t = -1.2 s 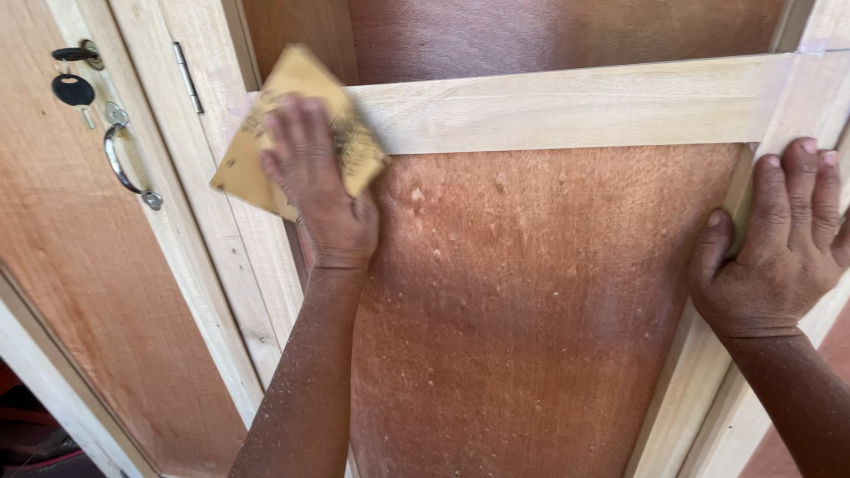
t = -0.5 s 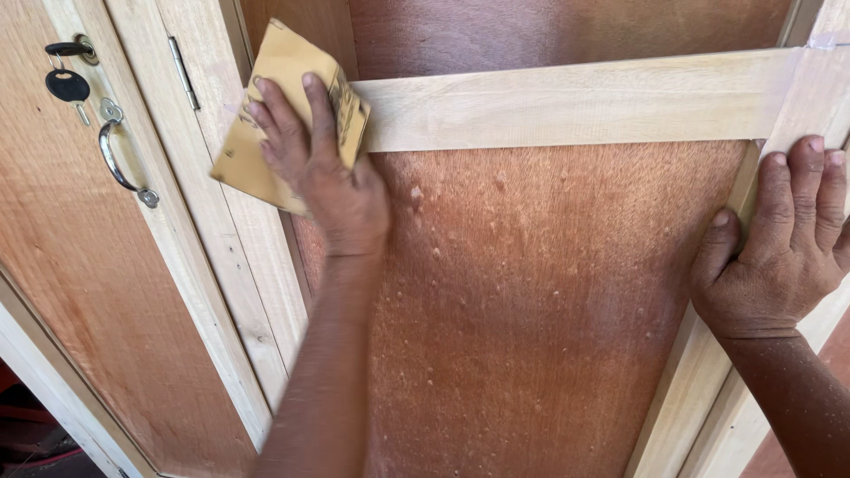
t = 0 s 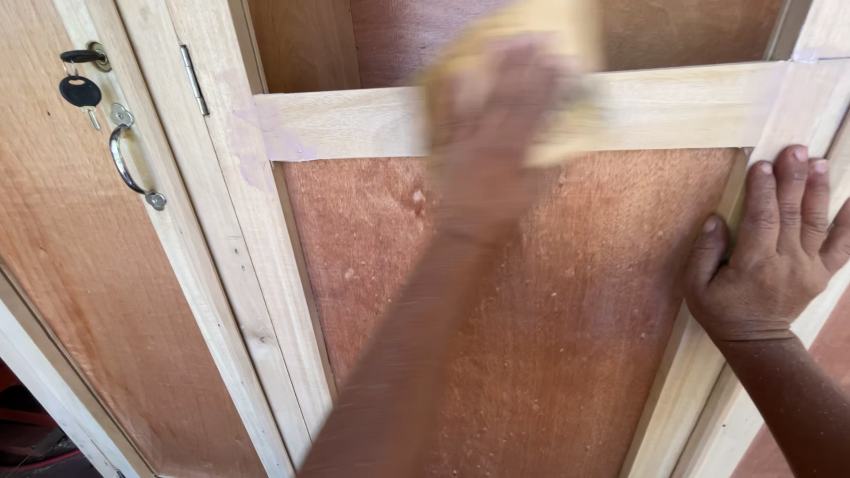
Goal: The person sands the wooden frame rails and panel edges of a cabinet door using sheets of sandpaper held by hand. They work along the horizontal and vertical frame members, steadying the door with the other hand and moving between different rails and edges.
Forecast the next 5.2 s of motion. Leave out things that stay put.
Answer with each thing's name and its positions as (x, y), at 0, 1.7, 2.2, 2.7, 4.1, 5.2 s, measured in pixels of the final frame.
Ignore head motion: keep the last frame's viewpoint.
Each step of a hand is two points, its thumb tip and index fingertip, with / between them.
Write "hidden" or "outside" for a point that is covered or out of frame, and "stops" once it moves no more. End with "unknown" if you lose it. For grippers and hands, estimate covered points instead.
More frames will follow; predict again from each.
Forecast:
yellow-backed sandpaper sheet: (515, 85) (292, 203) (338, 265) (338, 275) (336, 226) (323, 230)
left hand: (544, 143)/(543, 79) (324, 234)/(337, 180) (345, 289)/(374, 236) (355, 285)/(369, 235) (353, 259)/(368, 211) (353, 257)/(325, 203)

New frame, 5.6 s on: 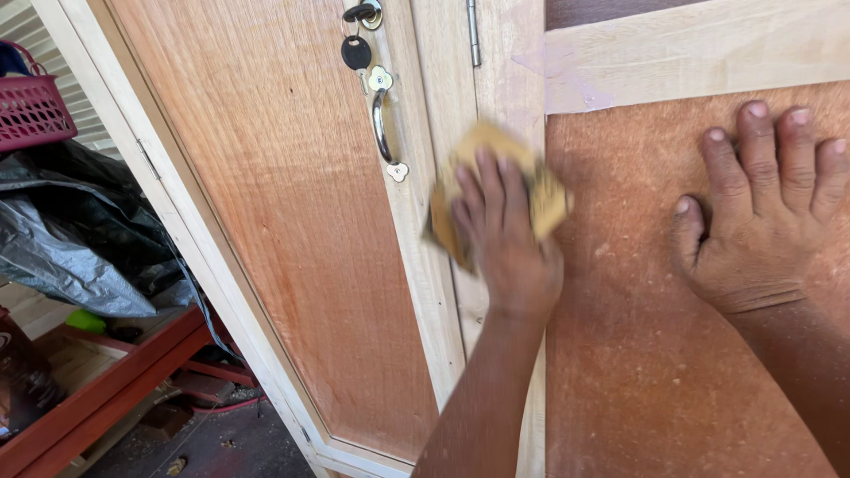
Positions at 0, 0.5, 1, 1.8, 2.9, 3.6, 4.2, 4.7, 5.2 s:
yellow-backed sandpaper sheet: (497, 197) (483, 212) (415, 269) (452, 281) (460, 310) (448, 356) (435, 338) (430, 349) (431, 353)
left hand: (524, 226)/(500, 168) (524, 238)/(495, 183) (452, 280)/(423, 232) (484, 287)/(444, 243) (497, 322)/(453, 281) (486, 360)/(448, 312) (471, 339)/(439, 297) (459, 352)/(425, 319) (466, 362)/(435, 323)
right hand: (691, 199)/(715, 134) (693, 205)/(717, 142) (651, 201)/(671, 139) (681, 196)/(706, 146) (542, 247)/(558, 195) stops

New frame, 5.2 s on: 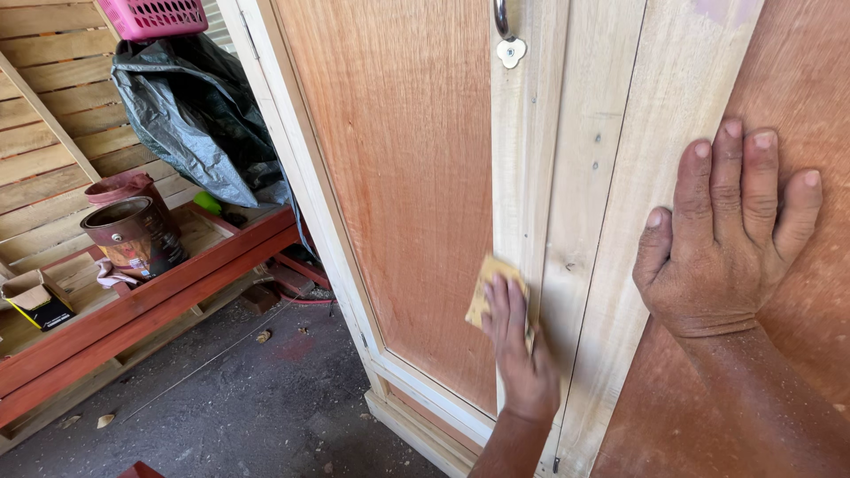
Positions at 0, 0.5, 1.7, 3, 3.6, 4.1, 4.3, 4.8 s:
yellow-backed sandpaper sheet: (498, 296) (521, 263) (537, 290) (587, 20) (587, 1) (575, 76) (535, 293) (534, 299)
left hand: (535, 315)/(510, 267) (568, 288)/(540, 230) (585, 315)/(571, 255) (644, 51)/outside (649, 37)/outside (639, 112)/(583, 22) (582, 303)/(548, 248) (585, 323)/(557, 265)
right hand: (661, 210)/(706, 140) (668, 214)/(709, 143) (651, 214)/(689, 156) (655, 220)/(683, 163) (652, 216)/(683, 160) (661, 218)/(689, 162) (660, 215)/(689, 158) (672, 218)/(711, 156)

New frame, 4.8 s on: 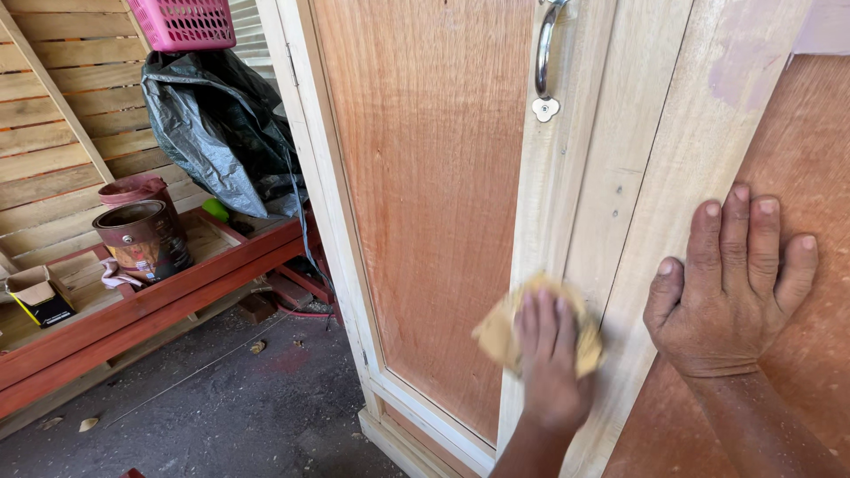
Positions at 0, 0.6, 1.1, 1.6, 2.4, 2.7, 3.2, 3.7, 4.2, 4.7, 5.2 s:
yellow-backed sandpaper sheet: (537, 328) (519, 353) (496, 354) (493, 376) (501, 376) (488, 451) (501, 469) (510, 429) (503, 401) (501, 407) (496, 431)
left hand: (585, 355)/(561, 296) (561, 378)/(535, 314) (534, 363)/(507, 316) (526, 378)/(493, 342) (545, 402)/(514, 368) (493, 457)/(496, 453) (510, 461)/(511, 449) (530, 441)/(530, 421) (531, 415)/(532, 403) (527, 423)/(524, 408) (521, 452)/(523, 439)
right hand: (674, 260)/(712, 204) (680, 261)/(720, 200) (675, 265)/(708, 204) (655, 284)/(683, 224) (577, 354)/(576, 308) (550, 365)/(532, 334) (553, 361)/(536, 335) (568, 416)/(545, 400) (607, 384)/(584, 364) (642, 325)/(611, 306) (635, 347)/(605, 330)

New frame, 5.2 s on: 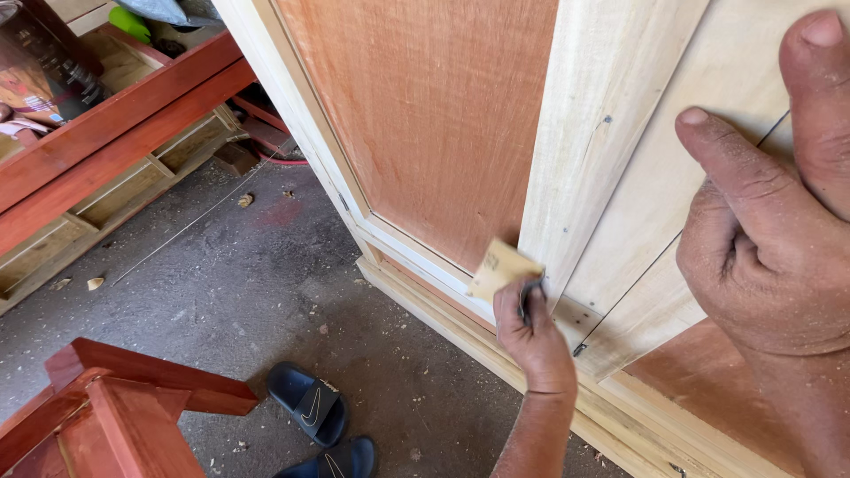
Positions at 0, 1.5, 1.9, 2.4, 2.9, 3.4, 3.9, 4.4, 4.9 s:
yellow-backed sandpaper sheet: (506, 274) (527, 346) (542, 365) (544, 332) (530, 326) (519, 328) (522, 332) (528, 291) (533, 261)
left hand: (534, 292)/(537, 280) (534, 347)/(533, 337) (526, 353)/(518, 343) (535, 312)/(525, 297) (569, 312)/(569, 301) (556, 333)/(555, 323) (552, 339)/(554, 330) (564, 292)/(566, 288) (570, 276)/(574, 259)
right hand: (745, 154)/(696, 131) (698, 216)/(676, 161) (707, 225)/(688, 177) (689, 229)/(667, 186) (666, 226)/(657, 191) (676, 216)/(664, 184) (698, 223)/(674, 185) (658, 214)/(642, 190) (659, 217)/(646, 189)

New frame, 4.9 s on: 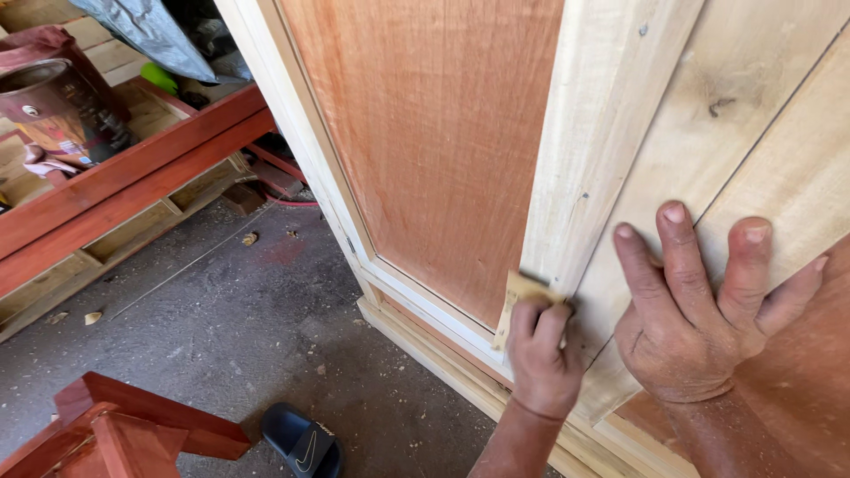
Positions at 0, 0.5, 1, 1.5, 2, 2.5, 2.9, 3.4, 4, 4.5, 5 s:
yellow-backed sandpaper sheet: (529, 304) (534, 270) (540, 216) (554, 181) (542, 180) (558, 75) (548, 113) outside (557, 136) (559, 161) (539, 272)
left hand: (563, 319)/(567, 303) (574, 288)/(583, 270) (578, 246)/(590, 225) (600, 204)/(610, 180) (588, 177)/(611, 149) (621, 72)/(643, 16) (604, 111)/(625, 58) outside (604, 153)/(620, 104) (603, 176)/(621, 139) (578, 284)/(587, 260)
right hand: (642, 266)/(630, 241) (642, 275)/(626, 238) (701, 214)/(735, 138) (763, 95)/(776, 30) (734, 96)/(731, 44) (719, 98)/(709, 47) (707, 101)/(693, 58) (708, 103)/(697, 61) (715, 107)/(703, 63) (714, 162)/(685, 123) (665, 254)/(636, 234)

